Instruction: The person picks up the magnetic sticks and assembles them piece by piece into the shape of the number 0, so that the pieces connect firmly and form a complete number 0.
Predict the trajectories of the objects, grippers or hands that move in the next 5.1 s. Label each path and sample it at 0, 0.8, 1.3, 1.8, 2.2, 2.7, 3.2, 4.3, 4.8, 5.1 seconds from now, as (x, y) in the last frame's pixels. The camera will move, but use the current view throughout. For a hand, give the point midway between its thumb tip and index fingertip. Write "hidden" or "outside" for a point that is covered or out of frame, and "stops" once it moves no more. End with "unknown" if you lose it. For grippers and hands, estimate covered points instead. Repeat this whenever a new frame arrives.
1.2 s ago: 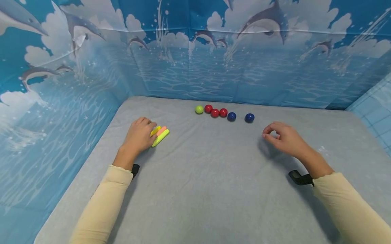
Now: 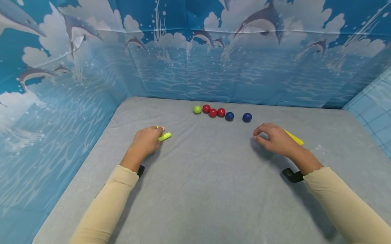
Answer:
lime green magnetic stick: (162, 138) (201, 127) (216, 127) (220, 128) stops
blue magnetic ball: (247, 117) (247, 117) (247, 117) (247, 117) (247, 117) (247, 117) (247, 117) (246, 116) (243, 122) (239, 124)
left hand: (167, 138) (205, 127) (220, 127) stops
right hand: (260, 137) (257, 138) (253, 138) (252, 137) (254, 122) (258, 114) (252, 116) (251, 116) (248, 123) (244, 124)

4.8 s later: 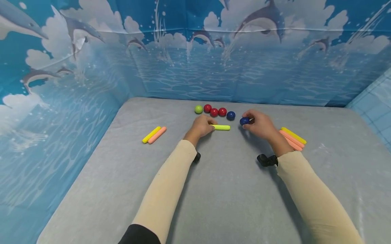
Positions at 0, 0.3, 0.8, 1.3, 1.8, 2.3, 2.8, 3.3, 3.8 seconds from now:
left hand: (221, 127) (221, 127) (220, 127) (220, 125) (221, 124) (223, 123) (225, 123) (225, 122) (206, 111)

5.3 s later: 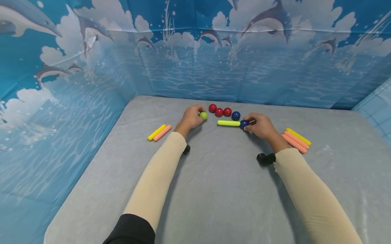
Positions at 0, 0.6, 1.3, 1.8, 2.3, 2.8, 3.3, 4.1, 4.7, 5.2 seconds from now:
lime green magnetic ball: (203, 116) (208, 119) (209, 120) (212, 120) stops
left hand: (210, 115) (214, 118) (216, 119) (218, 119) (220, 119) (220, 118) (219, 118) (188, 116) (168, 127) (169, 128)

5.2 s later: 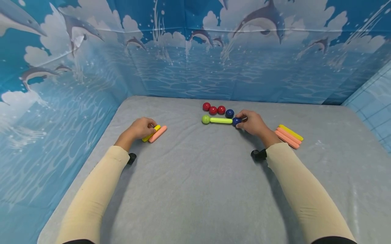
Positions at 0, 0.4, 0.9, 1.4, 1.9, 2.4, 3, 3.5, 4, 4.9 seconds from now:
yellow magnetic stick: (152, 134) (150, 133) (149, 133) (159, 127) (179, 134) (195, 130) (203, 132) stops
left hand: (161, 128) (160, 128) (159, 127) (170, 121) (191, 126) (204, 122) (210, 124) stops

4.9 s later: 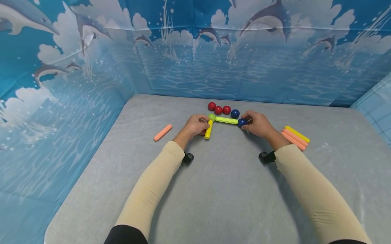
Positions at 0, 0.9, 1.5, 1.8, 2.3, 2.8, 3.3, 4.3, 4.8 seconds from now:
blue magnetic ball: (235, 114) (235, 114) (235, 114) (235, 114) (236, 113) (237, 112) (219, 140) (211, 144) (210, 144)
left hand: (216, 123) (212, 121) (219, 116) stops
right hand: (247, 123) (247, 122) (248, 112) (243, 112) (241, 111) (242, 110) (224, 140) (217, 144) (217, 145)

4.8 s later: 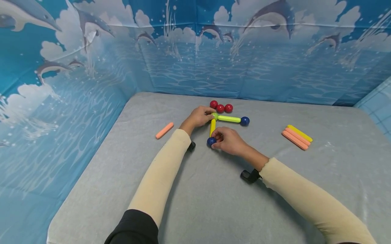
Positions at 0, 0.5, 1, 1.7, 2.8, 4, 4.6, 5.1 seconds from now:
salmon pink magnetic stick: (164, 131) (164, 131) (164, 131) (164, 131) (165, 131) (168, 134) (186, 141) (198, 150)
left hand: (221, 114) (221, 114) (219, 112) (188, 115) (173, 127) (177, 130) (194, 137) (208, 145)
right hand: (218, 143) (219, 143) (220, 141) (235, 138) (223, 117) (220, 119) (219, 118) (219, 121)

